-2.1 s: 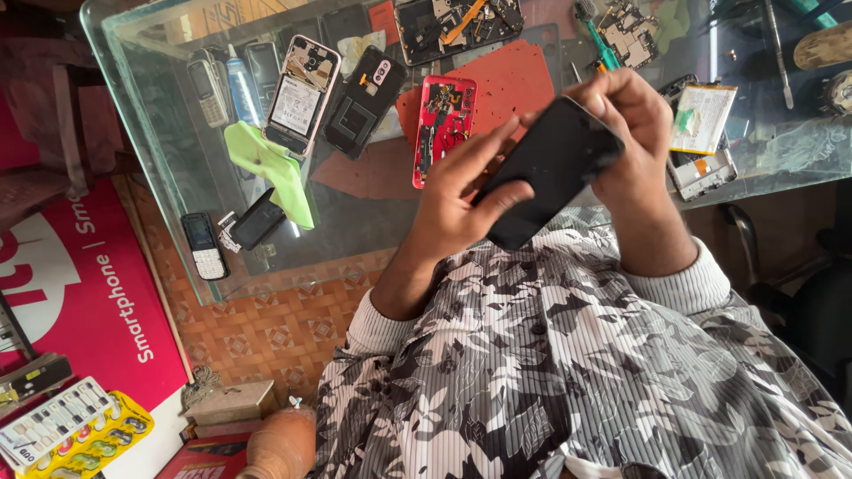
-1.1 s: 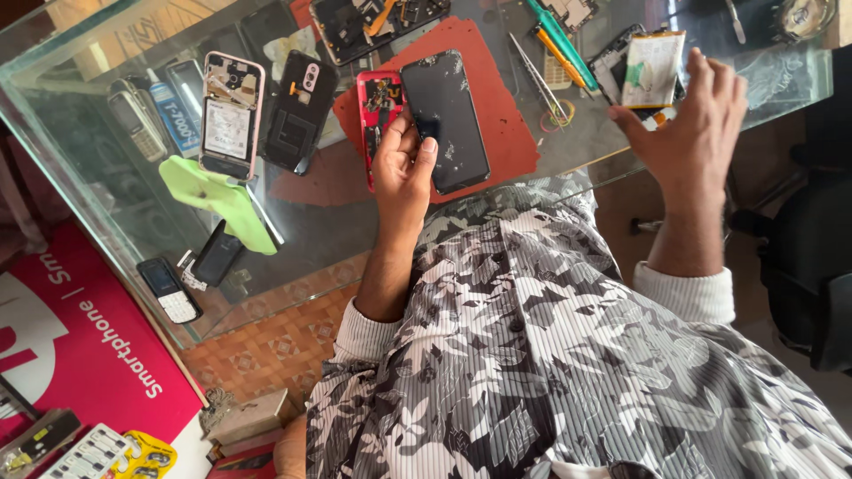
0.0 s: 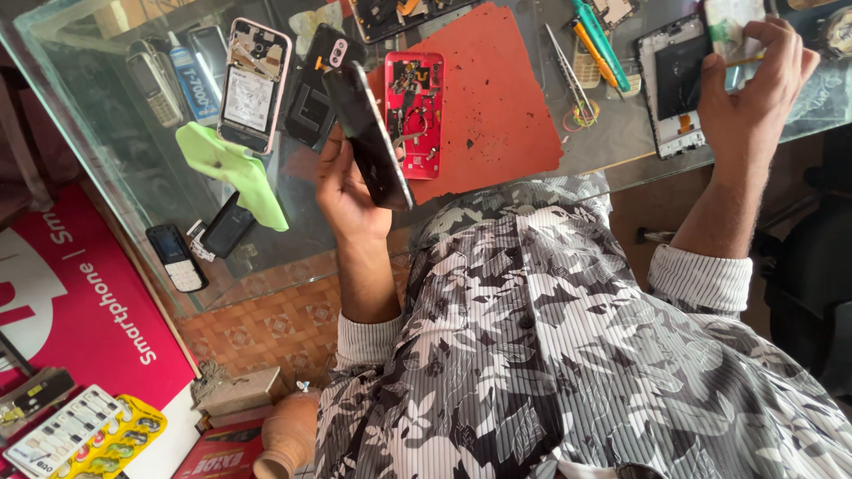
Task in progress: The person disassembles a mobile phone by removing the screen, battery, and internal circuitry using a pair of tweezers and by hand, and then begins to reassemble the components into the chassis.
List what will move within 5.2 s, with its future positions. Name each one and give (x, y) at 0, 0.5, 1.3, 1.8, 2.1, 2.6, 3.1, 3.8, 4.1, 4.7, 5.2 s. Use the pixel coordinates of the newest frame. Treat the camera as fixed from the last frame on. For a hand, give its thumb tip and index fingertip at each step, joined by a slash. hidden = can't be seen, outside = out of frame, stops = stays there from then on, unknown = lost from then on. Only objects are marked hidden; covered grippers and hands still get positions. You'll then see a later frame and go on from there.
black phone screen with silver backing: (369, 136) (451, 145) (460, 133) (477, 131) (482, 130) (486, 128) (489, 123) (489, 116) (494, 123) (604, 115) (612, 92)
phone display frame with orange ribbon: (674, 88) (674, 88) (674, 88) (674, 88) (674, 88) (674, 88) (674, 88) (674, 88) (674, 88) (722, 54) (685, 63)
white battery with yellow edges: (735, 29) (710, 48) (710, 48) (710, 48) (710, 48) (695, 33) (692, 72) (627, 106) (627, 106) (702, 88) (661, 84)
flat black battery: (680, 75) (680, 75) (657, 97) (667, 117) (655, 117) (659, 99) (701, 136) (529, 134) (496, 133) (607, 126) (617, 110)
left hand: (345, 145)/(353, 115) (424, 141)/(439, 114) (445, 147)/(484, 96) (459, 124)/(490, 112) (478, 131)/(486, 105) (465, 127)/(490, 99) (475, 136)/(490, 95) (466, 115)/(501, 104) (485, 119)/(505, 102) (592, 132)/(589, 106) (603, 97)/(589, 113)
right hand: (721, 74)/(748, 34) (697, 106)/(744, 78) (661, 102)/(686, 95) (681, 112)/(696, 92) (676, 108)/(683, 90) (657, 59)/(716, 51) (694, 85)/(698, 98) (555, 138)/(560, 107) (585, 131)/(648, 80) (673, 110)/(716, 88) (623, 104)/(687, 75)

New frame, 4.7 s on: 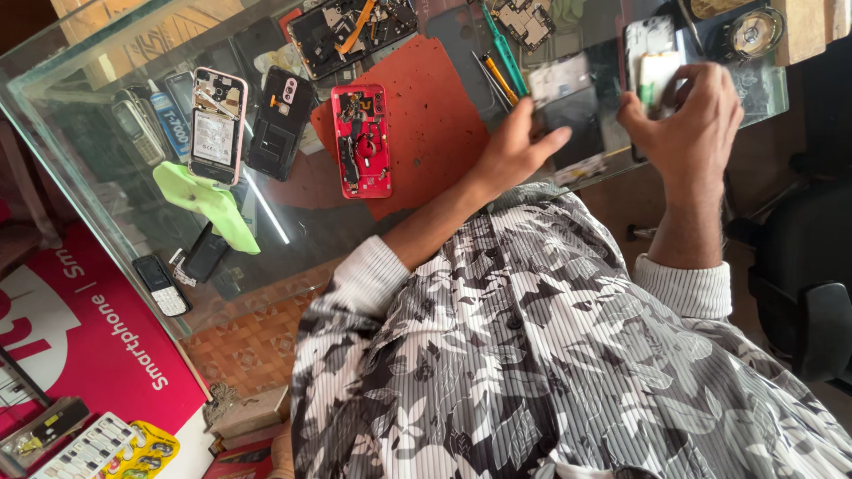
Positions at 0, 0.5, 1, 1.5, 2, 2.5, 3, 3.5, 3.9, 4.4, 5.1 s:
black phone screen with silver backing: (567, 117) (570, 95) (559, 79) (598, 57) (618, 66) stops
phone display frame with orange ribbon: (650, 53) (611, 67) (587, 67) (626, 45) (656, 73) (553, 87) (542, 75) (540, 115) stops
white battery with yellow edges: (658, 82) (617, 83) (596, 82) (637, 58) (599, 78) (561, 99) (555, 99) (562, 107) stops
flat black battery: (572, 128) (579, 111) (590, 100) (604, 86) (620, 69) stops
red phone housing: (362, 141) (362, 141) (362, 141) (353, 136) (354, 136) (351, 137) (347, 140) (339, 149) (325, 151) (278, 205) (261, 249)
circuit board with copper patch and silver shields: (523, 20) (523, 20) (523, 20) (523, 20) (523, 20) (523, 20) (523, 20) (504, 7) (449, 70) (405, 106) (405, 106)
left hand: (561, 134)/(556, 109) (567, 100)/(557, 116) (417, 126)/(414, 129) (403, 159)/(315, 129) (393, 158)/(322, 128) (392, 156)/(323, 128) (393, 158)/(322, 131) (391, 163)/(320, 138) (385, 160)/(316, 145) (346, 201)/(283, 187) (286, 161)/(268, 148)
right hand: (636, 106)/(674, 81) (587, 105)/(644, 71) (581, 117)/(632, 73) (621, 91)/(671, 48) (729, 58)/(641, 67) (546, 122)/(594, 76) (547, 106)/(576, 61) (509, 29)/outside (447, 82)/(457, 62) (443, 112)/(447, 83) (444, 125)/(440, 108)

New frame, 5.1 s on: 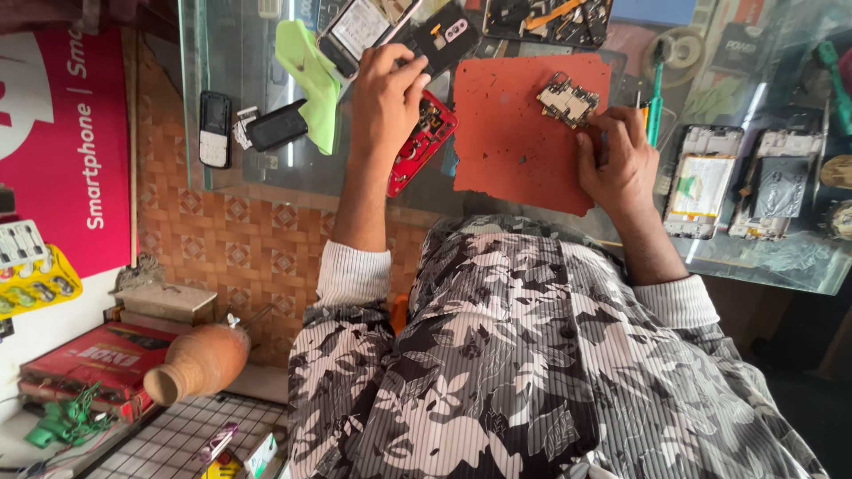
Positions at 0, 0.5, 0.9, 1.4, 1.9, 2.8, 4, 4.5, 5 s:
black phone chassis with orange ribbon: (549, 17) (549, 17) (549, 17) (545, 7) (508, 74) (540, 99) stops
black phone back cover: (437, 40) (411, 20) (390, 26) stops
circuit board with copper patch and silver shields: (567, 101) (567, 101) (567, 101) (567, 101) (572, 93) (605, 167) (706, 141) (717, 132) (706, 128)
left hand: (426, 80)/(421, 58) (419, 52)/(402, 33) (503, 46)/outside (508, 46)/outside (498, 121)/(460, 63) (591, 191)/(604, 136) (562, 159)/(571, 151) (561, 161)/(571, 157) (558, 166)/(566, 162)
right hand: (582, 136)/(594, 119) (589, 135)/(597, 121) (634, 115)/(644, 116) (629, 117)/(640, 120) (572, 114)/(602, 75) (637, 163)/(635, 142) (714, 160)/(731, 173) (724, 162)/(744, 164) (712, 160)/(731, 159)

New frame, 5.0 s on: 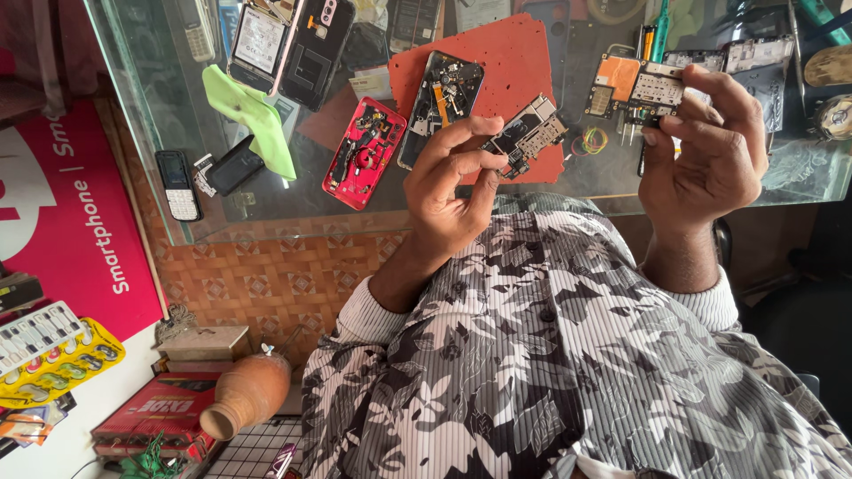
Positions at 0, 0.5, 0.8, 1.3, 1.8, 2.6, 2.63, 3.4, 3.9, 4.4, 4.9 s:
circuit board with copper patch and silver shields: (636, 88) (633, 89) (588, 124) (557, 134) (555, 131) (552, 130) (552, 130) (553, 123) (542, 133) (536, 143) (536, 146)
dark circuit board with metal shields: (526, 136) (522, 128) (517, 124) (539, 142) hidden hidden hidden hidden (570, 137) (566, 149) (567, 152)
left hand: (497, 162)/(499, 159) (496, 154)/(489, 147) (494, 131)/(497, 125) (523, 145)/(535, 134) (532, 151)/(537, 132) (520, 137)/(529, 130) (519, 137)/(529, 130) (520, 140)/(534, 129) (543, 173)/(525, 100) (535, 181)/(519, 105) (533, 183)/(517, 107)
right hand: (650, 121)/(672, 114) (653, 117)/(673, 111) (632, 109)/(636, 109) (590, 125)/(598, 110) (564, 144)/(581, 102) (551, 158)/(573, 95) (552, 159)/(572, 96) (560, 150)/(579, 93) (596, 135)/(604, 142) (585, 168)/(599, 145) (585, 191)/(638, 117)

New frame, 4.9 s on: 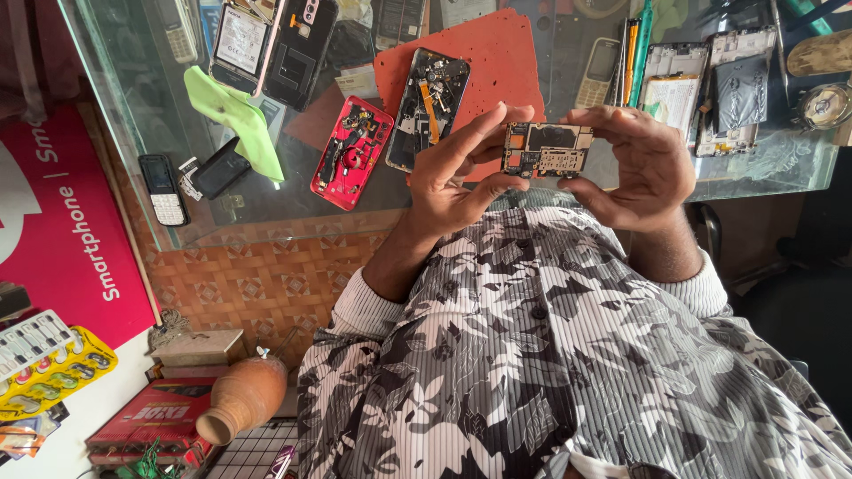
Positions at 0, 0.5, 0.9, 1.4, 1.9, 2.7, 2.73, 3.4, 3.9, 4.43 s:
circuit board with copper patch and silver shields: (519, 145) (525, 159) (524, 168) (503, 133) (507, 123) (510, 123) (510, 123) (502, 123) (507, 116) (531, 132)
dark circuit board with metal shields: (550, 150) (555, 164) (553, 173) (523, 141) (519, 135) (515, 121) (515, 121) hidden hidden hidden
left hand: (518, 182)/(498, 107) (525, 204)/(501, 114) (529, 216)/(500, 122) (525, 173)/(501, 96) (522, 157)/(514, 89) (513, 134)/(519, 89) (511, 131)/(517, 87) (506, 128)/(506, 91) (511, 120)/(513, 78) (525, 130)/(538, 93)
right hand: (570, 188)/(618, 114) (583, 198)/(641, 121) (578, 204)/(624, 130) (534, 183)/(549, 146) (530, 186)/(542, 148) (577, 236)/(586, 234) (587, 238)/(595, 237) (652, 171)/(683, 158) (636, 233)/(639, 227) (555, 171)/(589, 94)

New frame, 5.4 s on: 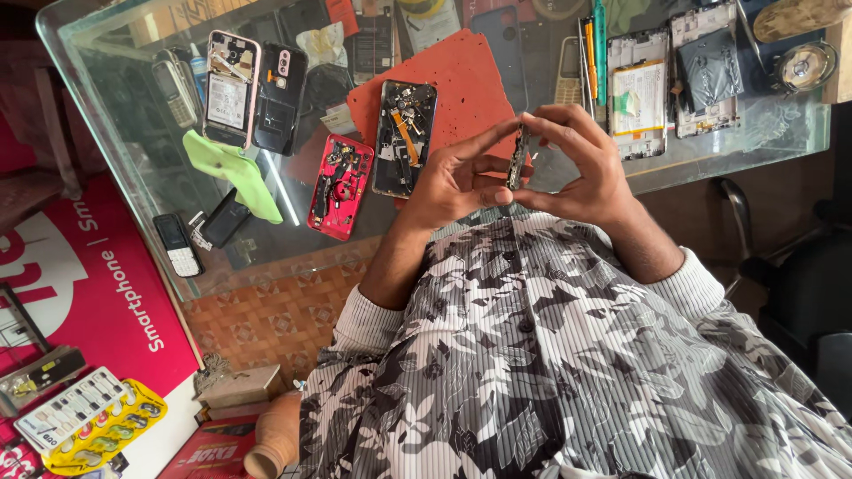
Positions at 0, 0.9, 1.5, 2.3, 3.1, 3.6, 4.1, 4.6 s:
circuit board with copper patch and silver shields: (516, 160) (474, 149) (506, 166) (521, 177) (565, 159) (563, 161) (514, 155) (510, 158)
dark circuit board with metal shields: (520, 160) (560, 130) (523, 152) hidden hidden hidden (585, 134) (524, 157)
left hand: (506, 199)/(512, 123) (457, 173)/(477, 115) (485, 183)/(513, 134) (520, 206)/(524, 119) (529, 200)/(510, 126) (545, 212)/(526, 127) (506, 194)/(480, 129) (513, 193)/(502, 123)
right hand: (508, 195)/(524, 115) (599, 129)/(563, 98) (522, 161)/(549, 134) (518, 207)/(518, 152) (559, 195)/(579, 119) (566, 197)/(574, 112) (568, 176)/(588, 82) (516, 204)/(532, 154)

